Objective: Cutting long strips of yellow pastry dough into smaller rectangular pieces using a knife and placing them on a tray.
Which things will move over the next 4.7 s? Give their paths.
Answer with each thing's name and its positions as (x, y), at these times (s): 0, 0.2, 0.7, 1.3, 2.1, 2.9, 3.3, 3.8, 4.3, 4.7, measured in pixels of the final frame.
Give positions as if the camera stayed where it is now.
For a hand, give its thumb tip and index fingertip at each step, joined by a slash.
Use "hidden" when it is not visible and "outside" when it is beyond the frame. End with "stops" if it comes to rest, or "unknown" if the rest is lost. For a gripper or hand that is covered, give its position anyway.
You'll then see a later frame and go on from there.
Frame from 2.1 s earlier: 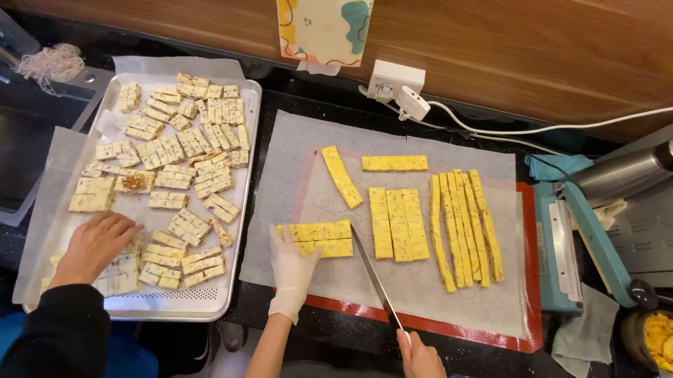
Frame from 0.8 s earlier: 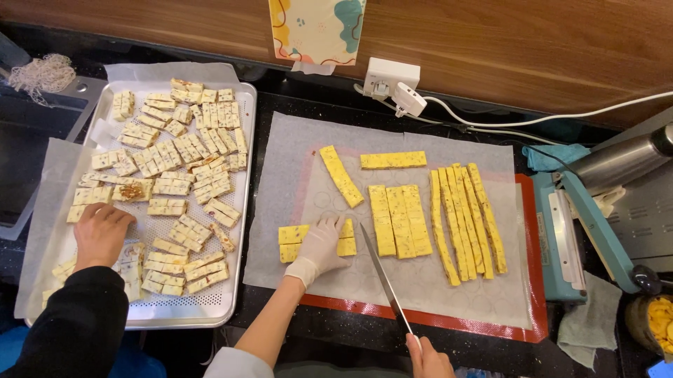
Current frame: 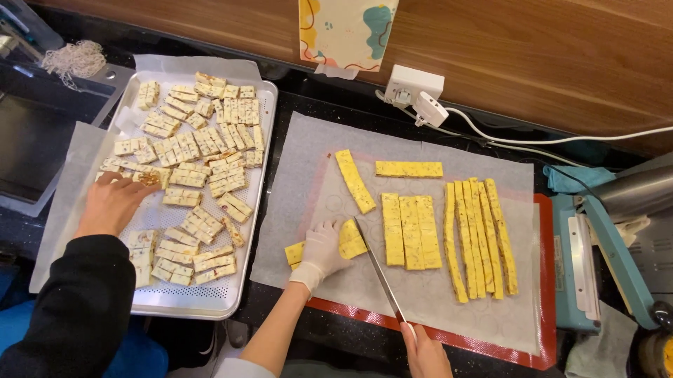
large kitchen knife with white handle: (383, 281) (383, 278) (386, 280) (388, 276) (365, 255) (364, 260) (366, 268) (363, 270) (371, 256) (366, 250)
left hand: (354, 264)/(340, 219) (329, 272)/(303, 223) (332, 280)/(310, 230) (360, 266)/(343, 218) (359, 257)/(344, 219) (380, 184)/(376, 162) (378, 182)/(375, 159) (379, 184)/(376, 158) (342, 224)/(350, 223) (389, 268)/(362, 251)
right hand: (405, 324)/(407, 334) (405, 321)/(409, 338) (406, 321)/(410, 340) (402, 322)/(408, 337) (379, 290)/(388, 301) (371, 297)/(387, 310) (372, 303)/(389, 314) (369, 305)/(384, 314) (384, 296)/(397, 302) (377, 293)/(393, 293)

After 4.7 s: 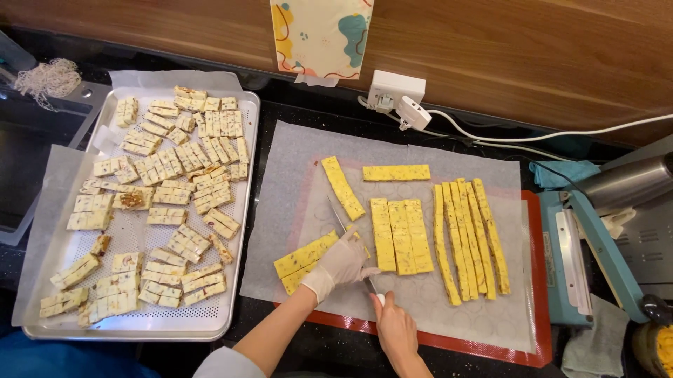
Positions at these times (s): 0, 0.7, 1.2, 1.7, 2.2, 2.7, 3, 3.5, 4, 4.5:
large kitchen knife with white handle: (357, 257) (360, 274) (406, 267) (391, 268) (349, 255) (347, 258) (345, 257) (349, 266) stops
left hand: (381, 275)/(354, 258) (382, 268)/(344, 267) (340, 226)/(349, 228) (354, 223)/(363, 223) (342, 268)/(326, 229) (343, 268)/(329, 227) (342, 268)/(327, 227) (362, 192)/(359, 166) (362, 190)/(357, 166) (369, 182)/(364, 161)
right hand: (371, 301)/(387, 299) (368, 303)/(377, 312) (417, 314)/(408, 339) (405, 316)/(399, 339) (368, 298)/(377, 312) (364, 300)/(374, 314) (363, 301)/(374, 313) (360, 304)/(375, 314) (359, 313)/(377, 324) (367, 299)/(369, 311)

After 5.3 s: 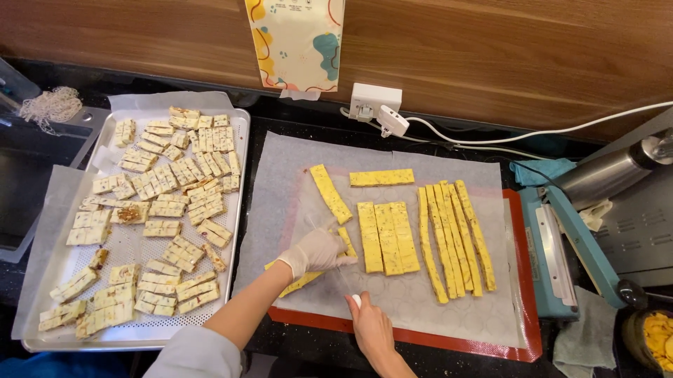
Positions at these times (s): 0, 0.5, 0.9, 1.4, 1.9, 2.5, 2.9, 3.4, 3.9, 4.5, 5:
large kitchen knife with white handle: (339, 273) (330, 262) (329, 263) (332, 272) (337, 283) (335, 267) (317, 249) (331, 264) (318, 257) (319, 259) (325, 274)
small yellow dough piece: hidden hidden hidden (325, 254) (325, 254) (320, 245) (316, 239) (324, 237) stops
left hand: (358, 264)/(330, 257) (324, 281)/(312, 241) (324, 276)/(317, 244) (347, 205)/(341, 181) (343, 201)/(335, 178) (306, 210)/(315, 204) (317, 282)/(302, 242) (342, 255)/(310, 256) (315, 289)/(305, 246) (317, 279)/(307, 243) (336, 199)/(327, 176)
right hand: (347, 300)/(361, 304) (348, 302)/(357, 314) (345, 303)/(358, 312) (342, 309)/(360, 311) (346, 319)/(363, 332) (351, 300)/(357, 314) (328, 282)/(341, 291) (342, 297)/(356, 303) (339, 298)/(350, 309) (336, 302)/(349, 312) (336, 307)/(350, 318)

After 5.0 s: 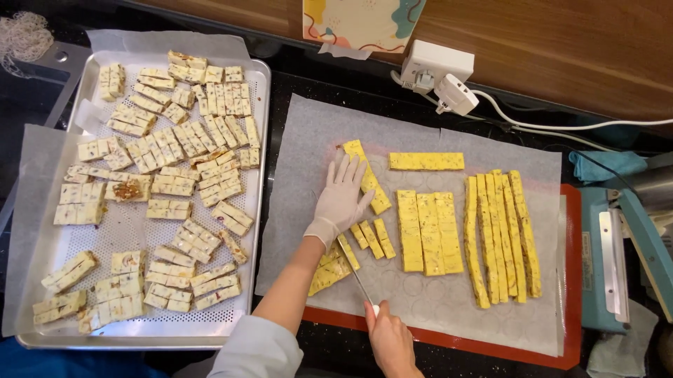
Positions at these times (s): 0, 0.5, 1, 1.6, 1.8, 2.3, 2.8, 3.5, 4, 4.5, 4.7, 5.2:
large kitchen knife with white handle: (352, 269) (350, 273) (348, 266) (352, 255) (358, 260) (358, 262) (355, 266) (359, 274) (358, 279) (357, 268) (355, 268) (349, 266)
left hand: (375, 191)/(364, 161) (372, 193)/(363, 162) (354, 183)/(354, 161) (344, 241)/(337, 224) (333, 292)/(317, 242) (352, 289)/(335, 243) (351, 290)/(338, 251) (376, 197)/(361, 165) (376, 203)/(364, 168) (383, 196)/(373, 167) (336, 210)/(341, 200) (343, 289)/(325, 251)
right hand: (365, 308)/(379, 319) (361, 310)/(377, 315) (358, 302)/(369, 309) (371, 297)/(375, 304) (378, 303)/(381, 313) (383, 310)/(395, 317) (379, 311)/(391, 314) (375, 313)/(390, 324) (372, 315)/(389, 323) (378, 302)/(383, 314) (371, 304)/(382, 308) (375, 315)/(386, 322)

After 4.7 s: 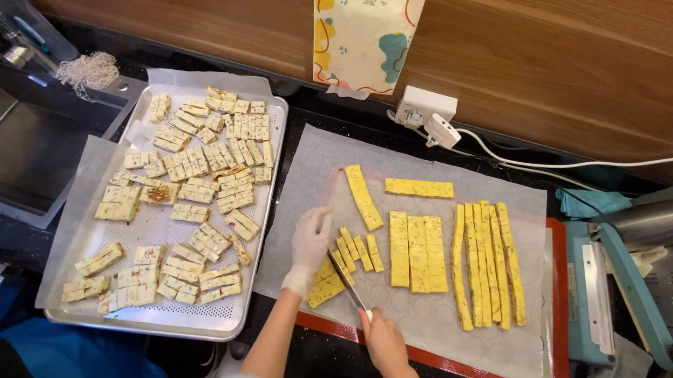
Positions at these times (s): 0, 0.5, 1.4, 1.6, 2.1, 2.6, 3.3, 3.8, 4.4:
large kitchen knife with white handle: (346, 279) (339, 274) (343, 292) (341, 295) (341, 296) (341, 285) (336, 279) (334, 287) (376, 264)
left hand: (328, 217)/(334, 211) (332, 296)/(318, 257) (355, 217)/(350, 190) (353, 218)/(347, 189) (356, 220)/(352, 191) (319, 216)/(326, 207) (336, 298)/(314, 251) (359, 297)/(324, 287) (353, 299)/(332, 241)
right hand: (358, 313)/(369, 321) (359, 320)/(371, 331) (355, 329)/(372, 340) (352, 331)/(367, 345) (352, 333)/(370, 338) (353, 322)/(365, 331) (354, 324)/(370, 329) (348, 328)/(362, 336) (391, 316)/(384, 338)

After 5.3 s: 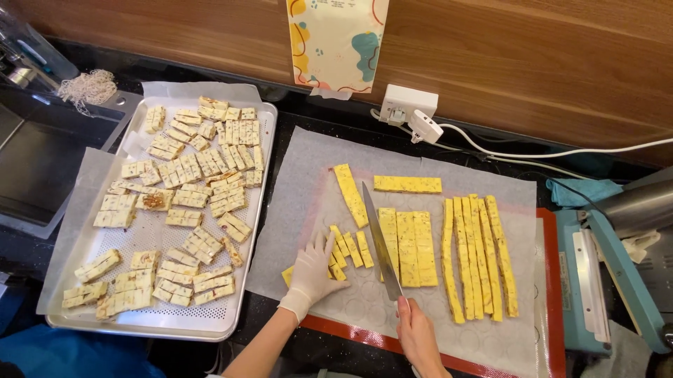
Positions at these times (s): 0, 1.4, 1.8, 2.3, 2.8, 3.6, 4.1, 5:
large kitchen knife with white handle: (385, 257) (389, 255) (387, 258) (383, 263) (389, 270) (389, 267) (359, 215) (361, 229)
small yellow dough piece: (336, 269) hidden (320, 252) (321, 255) (321, 255) (336, 280) (347, 270) (342, 278)
left hand: (352, 286)/(333, 230) (348, 264)/(334, 228) (347, 286)/(333, 253) (300, 210)/(292, 217) (322, 223)/(311, 224) (343, 266)/(340, 265) (343, 252)/(346, 257) (335, 257)/(340, 261)
right hand: (402, 298)/(395, 318) (406, 298)/(400, 315) (403, 298)/(398, 318) (399, 303)/(391, 322) (405, 308)/(397, 330) (403, 307)/(394, 328) (348, 277)/(360, 271) (348, 288)/(360, 277)

